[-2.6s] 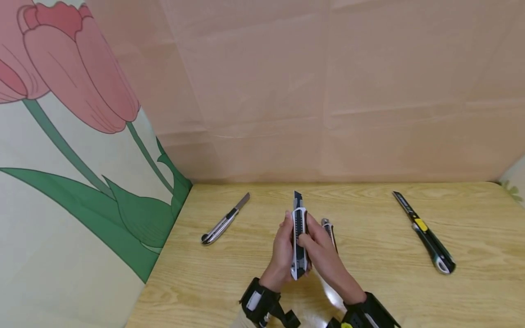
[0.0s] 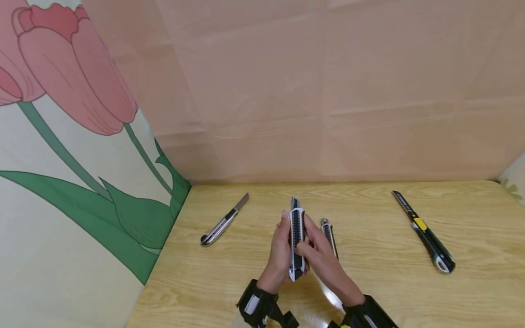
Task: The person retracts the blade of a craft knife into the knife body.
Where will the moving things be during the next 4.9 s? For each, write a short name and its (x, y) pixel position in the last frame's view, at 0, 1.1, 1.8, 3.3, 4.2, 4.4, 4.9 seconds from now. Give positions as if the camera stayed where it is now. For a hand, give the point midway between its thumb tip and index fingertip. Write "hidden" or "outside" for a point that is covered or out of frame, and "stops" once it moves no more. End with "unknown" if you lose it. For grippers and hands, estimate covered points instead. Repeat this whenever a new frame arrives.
left hand: (311, 216) (309, 223) (310, 221) (313, 226) (313, 233) stops
right hand: (305, 233) (304, 233) (305, 230) (313, 222) (322, 223) (328, 221) (334, 224)

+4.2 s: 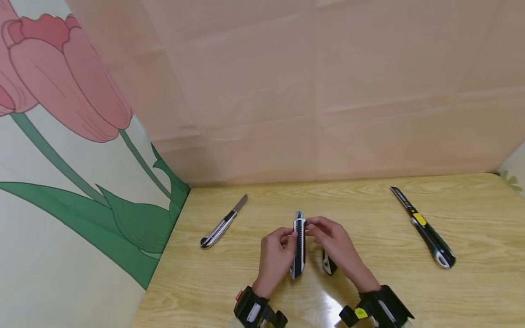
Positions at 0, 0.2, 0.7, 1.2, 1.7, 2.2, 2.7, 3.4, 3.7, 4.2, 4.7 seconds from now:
silver craft knife: (221, 225) (221, 225) (221, 225) (221, 225) (221, 225) (221, 225) (221, 225) (224, 223) (225, 223) (235, 218) (259, 222)
left hand: (311, 233) (311, 232) (312, 234) (311, 234) (311, 235) (301, 232) (263, 216) (239, 220) (241, 224) (251, 220) (276, 221)
right hand: (320, 222) (326, 219) (332, 223) (330, 227) (331, 229) (331, 229) (330, 228) (326, 224) (324, 225) (321, 225) (312, 224)

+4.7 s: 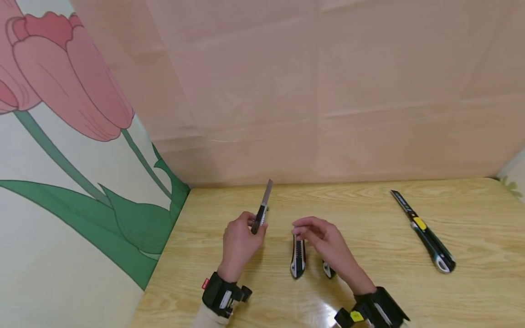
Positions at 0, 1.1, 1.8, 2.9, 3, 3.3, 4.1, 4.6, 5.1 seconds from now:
silver craft knife: (258, 223) (299, 231) (299, 240) (305, 243) stops
left hand: (275, 222) (317, 227) (313, 227) (317, 223) (317, 222) (317, 224) stops

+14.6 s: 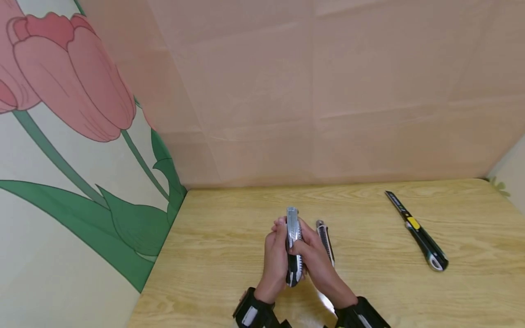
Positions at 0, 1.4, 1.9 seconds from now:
silver craft knife: (294, 248) (290, 247) (282, 247)
right hand: (298, 233) (296, 233) (315, 217)

